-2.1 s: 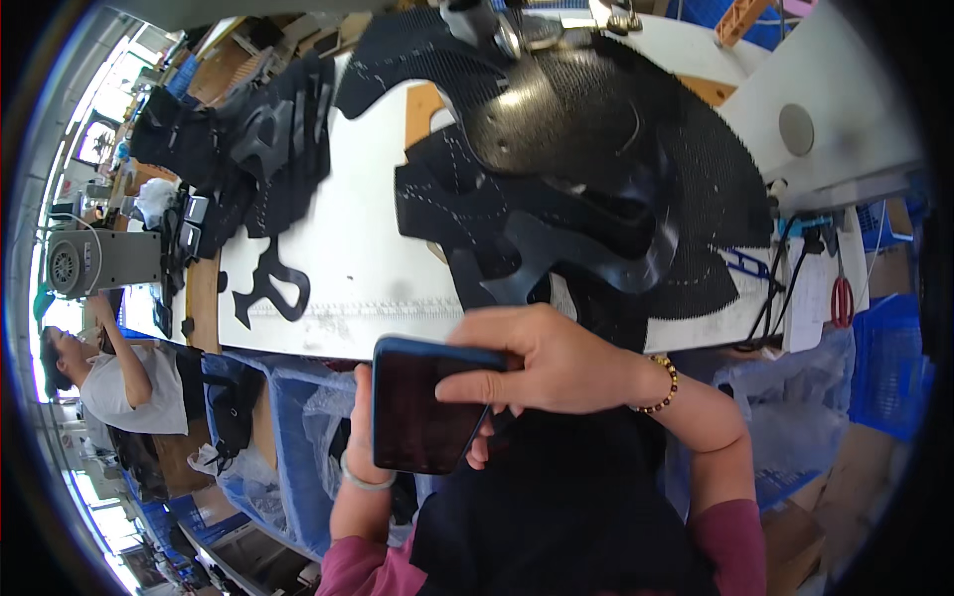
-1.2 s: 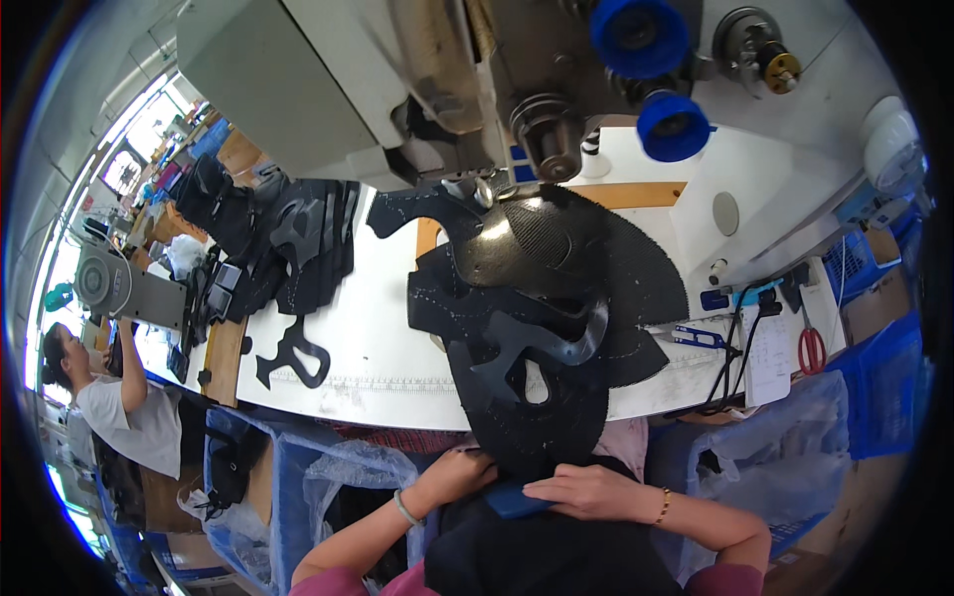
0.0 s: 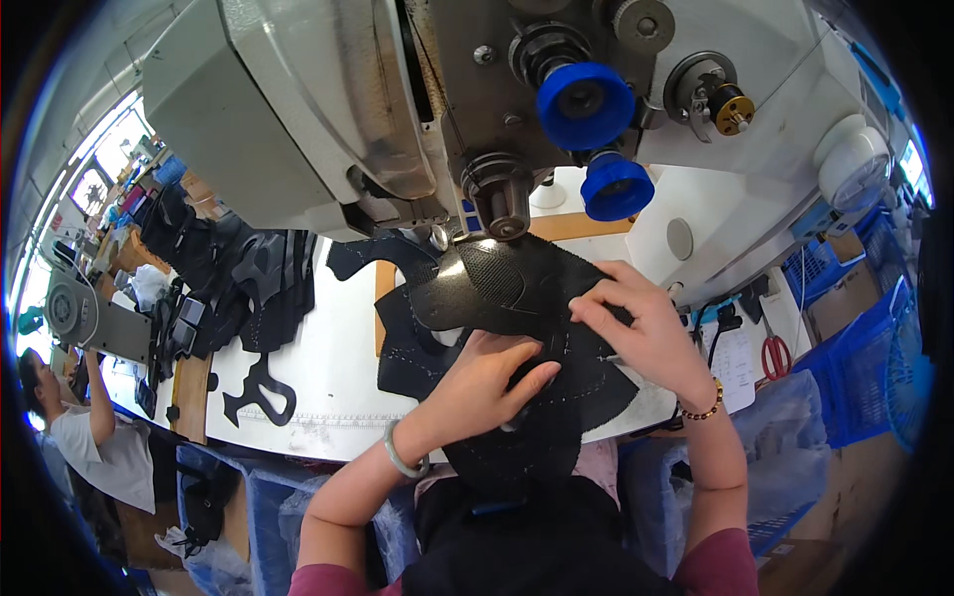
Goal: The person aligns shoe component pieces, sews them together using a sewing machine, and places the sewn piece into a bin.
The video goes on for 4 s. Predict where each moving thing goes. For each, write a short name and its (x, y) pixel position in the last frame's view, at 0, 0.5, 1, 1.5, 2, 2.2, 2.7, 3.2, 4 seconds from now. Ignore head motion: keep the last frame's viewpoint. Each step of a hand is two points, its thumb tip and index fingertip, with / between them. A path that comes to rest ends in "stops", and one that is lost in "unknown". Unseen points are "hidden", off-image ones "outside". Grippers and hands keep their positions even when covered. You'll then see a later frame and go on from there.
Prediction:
left hand: (552, 378)/(539, 359) (543, 394)/(533, 365) (534, 394)/(532, 370) (530, 395)/(529, 377) (540, 373)/(530, 377) (541, 374)/(530, 380) (539, 371)/(525, 377) (543, 373)/(531, 381) (438, 314)/(434, 350)
right hand: (580, 319)/(584, 314) (561, 353)/(573, 343) (553, 356)/(573, 348) (550, 357)/(569, 346) (550, 355)/(566, 341) (547, 354)/(562, 340) (547, 348)/(560, 329) (542, 343)/(529, 319) (554, 339)/(550, 322)

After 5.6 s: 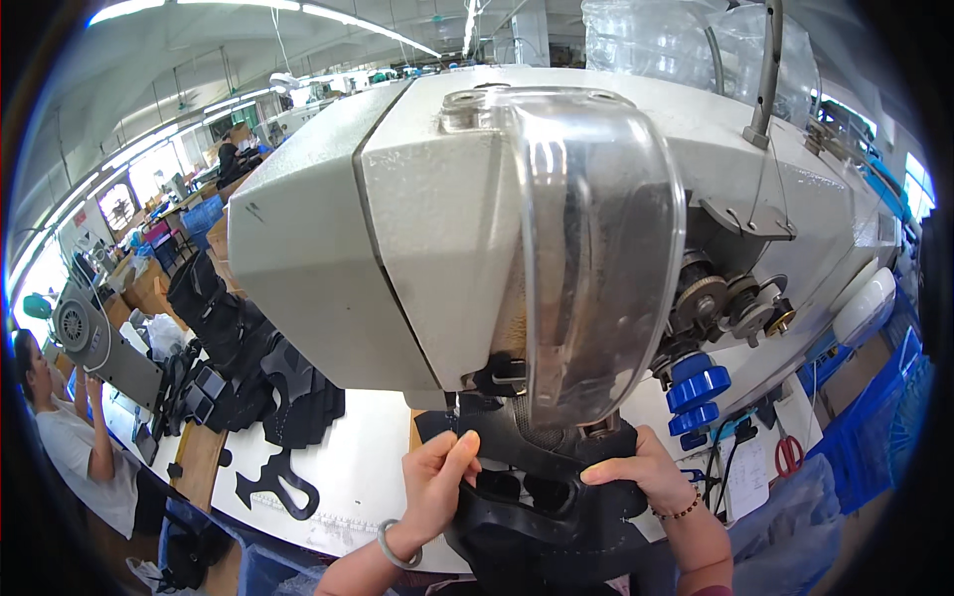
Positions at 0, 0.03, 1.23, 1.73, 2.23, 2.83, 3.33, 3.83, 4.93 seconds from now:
black mesh shoe upper with glossy overlay: (534, 462) (534, 460) (520, 455) (520, 463) (520, 464) (512, 448) (505, 450) (501, 448) (511, 472)
left hand: (470, 438)/(473, 471) (470, 437)/(472, 470) (495, 450)/(484, 431) (498, 458)/(501, 444) (489, 485)/(508, 444) (478, 461)/(492, 430) (469, 447)/(479, 427) (470, 438)/(480, 419) (488, 445)/(496, 429)
right hand: (587, 480)/(580, 443) (586, 480)/(579, 442) (542, 472)/(546, 445) (533, 471)/(531, 451) (510, 461)/(504, 457) (502, 441)/(497, 435) (505, 435)/(509, 462) (492, 460)/(495, 475) (537, 440)/(533, 445)

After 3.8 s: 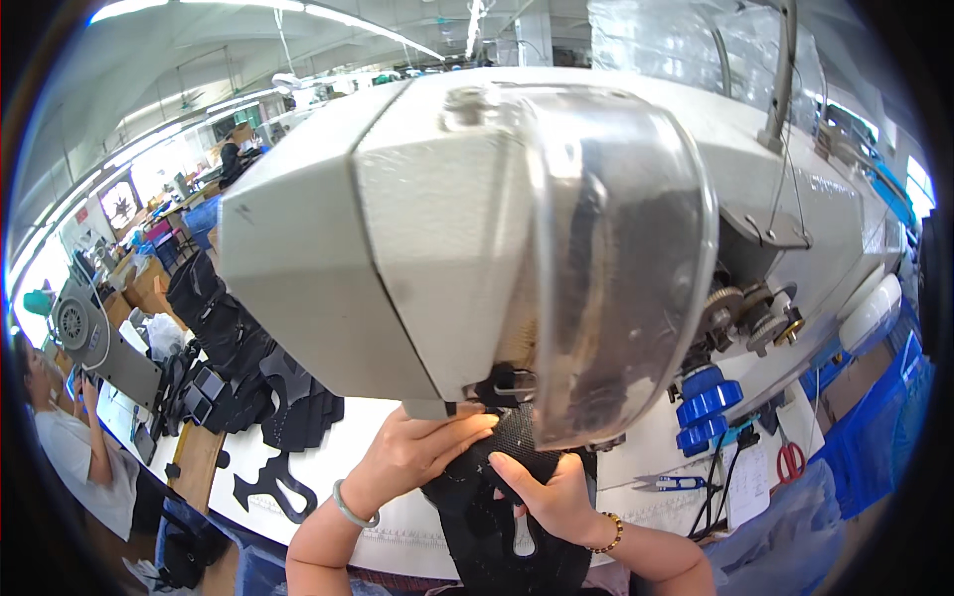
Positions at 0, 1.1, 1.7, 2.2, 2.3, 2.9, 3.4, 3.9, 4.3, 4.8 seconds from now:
black mesh shoe upper with glossy overlay: (504, 454) (513, 479) (503, 468) (507, 457) (509, 456) (519, 459) (493, 473) (476, 479) (487, 465) (491, 479)
left hand: (472, 444)/(482, 425) (491, 452)/(498, 436) (453, 457)/(479, 430) (456, 465)/(481, 431) (460, 466)/(483, 431) (486, 459)/(502, 425) (452, 456)/(486, 428) (450, 455)/(486, 432) (457, 456)/(487, 433) (475, 459)/(494, 427)
right hand: (494, 467)/(497, 482) (540, 447)/(535, 451) (539, 455)/(534, 450) (473, 491)/(469, 495) (475, 493)/(470, 499) (509, 481)/(509, 498) (522, 470)/(508, 468) (488, 474)/(482, 503) (478, 488)/(474, 502) (505, 470)/(502, 504)

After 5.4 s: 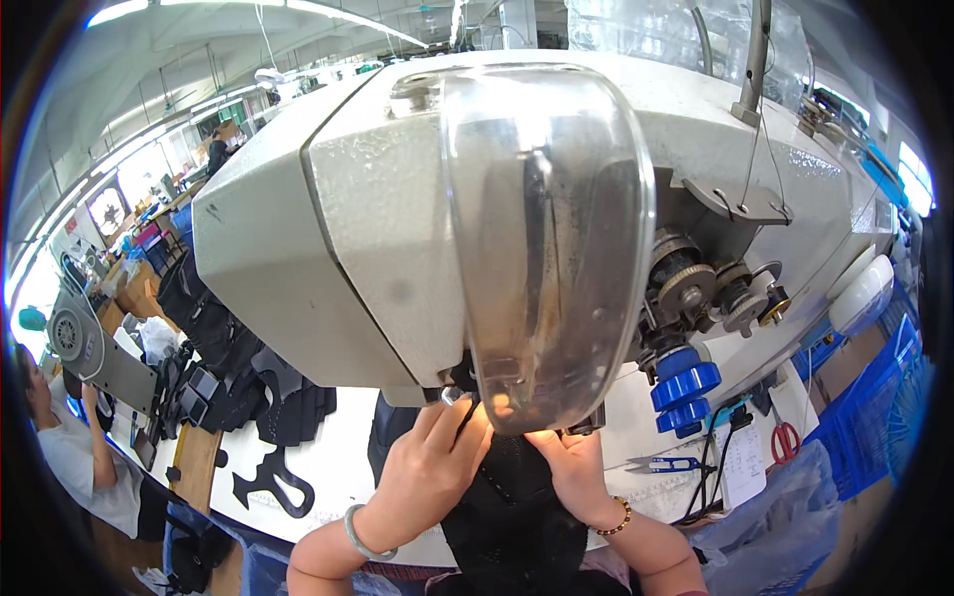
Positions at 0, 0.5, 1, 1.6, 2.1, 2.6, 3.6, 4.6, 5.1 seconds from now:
black mesh shoe upper with glossy overlay: (504, 469) (518, 463) (511, 459) (494, 442) (497, 450) (506, 444) (511, 445) (497, 450) (496, 435)
left hand: (484, 441)/(489, 417) (494, 436)/(486, 416) (462, 456)/(487, 421) (474, 467)/(498, 453) (470, 475)/(496, 456) (478, 460)/(503, 445) (489, 455)/(481, 415) (468, 438)/(467, 422) (498, 461)/(510, 442)
right hand: (529, 429)/(520, 421) (533, 422)/(529, 405) (566, 410)/(570, 397) (585, 432)/(589, 446) (573, 432)/(579, 451) (580, 410)/(577, 411) (576, 413)/(570, 394) (547, 443)/(539, 439) (543, 433)/(538, 445)

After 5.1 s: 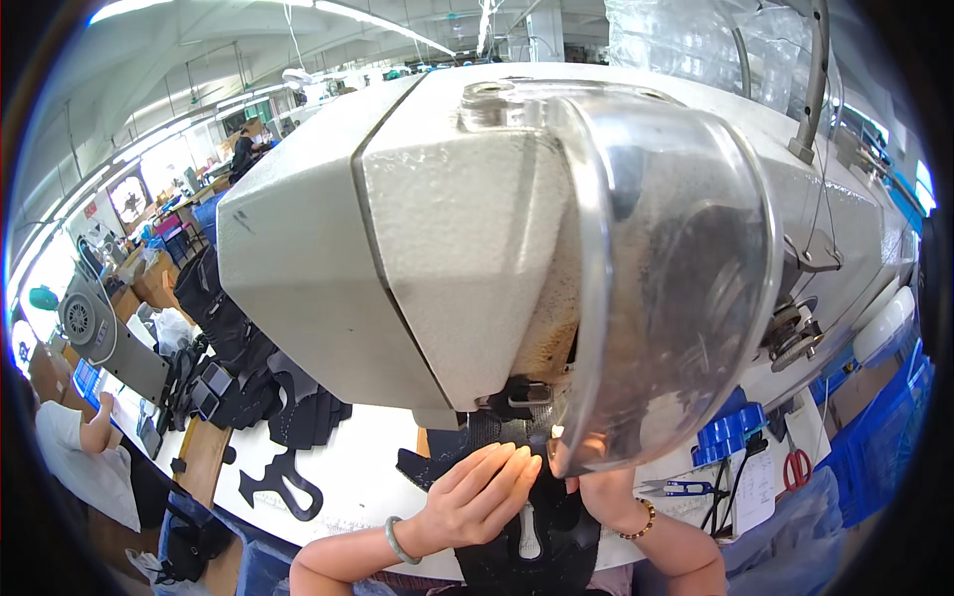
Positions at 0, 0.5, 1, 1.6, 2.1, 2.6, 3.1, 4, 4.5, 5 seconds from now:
black mesh shoe upper with glossy overlay: (514, 454) (532, 454) (543, 447) (540, 445) (551, 449) (550, 455) (582, 469) (612, 459) (614, 462) (398, 402)
left hand: (515, 481)/(530, 463) (507, 456)/(522, 443) (501, 448)/(521, 430) (512, 442)/(521, 429) (497, 444)/(509, 433) (512, 456)/(519, 432) (496, 436)/(501, 427) (502, 428)/(498, 411) (426, 380)/(437, 375) (356, 345)/(362, 339)
right hand: (562, 454)/(556, 466) (597, 417)/(578, 409) (610, 418)/(589, 393) (622, 425)/(599, 398) (603, 422)/(595, 407) (597, 445)/(600, 416) (579, 474)/(567, 461) (563, 459)/(553, 449) (556, 463)/(541, 447) (594, 427)/(571, 449)

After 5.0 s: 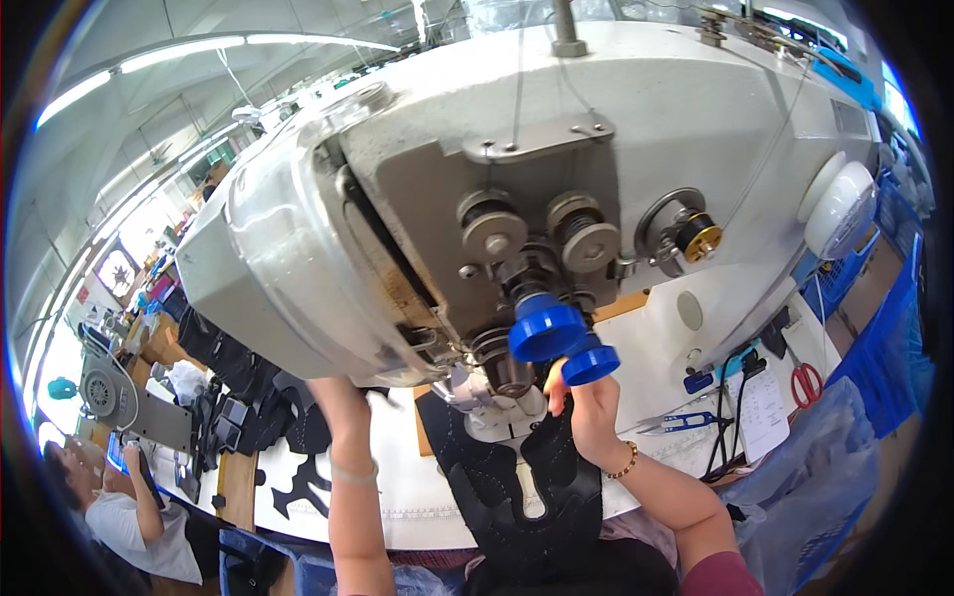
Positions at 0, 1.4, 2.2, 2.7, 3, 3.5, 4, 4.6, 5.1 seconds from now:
black mesh shoe upper with glossy overlay: (380, 390) (438, 498) (441, 491) (192, 344) (202, 344) stops
plain black mesh shoe upper: (522, 499) (522, 499) (522, 499) (522, 499) (522, 499) (481, 507) (439, 488) (507, 462) (516, 463)
left hand: (331, 348)/(336, 341) (407, 504)/(411, 496) (403, 526)/(402, 510) (219, 368)/(209, 359) (363, 434)/(361, 433) (457, 511)/(434, 480) (432, 454)/(439, 452) (463, 436)/(487, 410) (464, 434)/(491, 409)
right hand: (553, 374)/(539, 401) (474, 476)/(466, 461) (482, 463)/(476, 456) (489, 496)/(477, 468) (506, 488)/(515, 439) (489, 464)/(497, 472) (484, 395)/(501, 423) (549, 356)/(540, 372) (553, 365)/(536, 371)

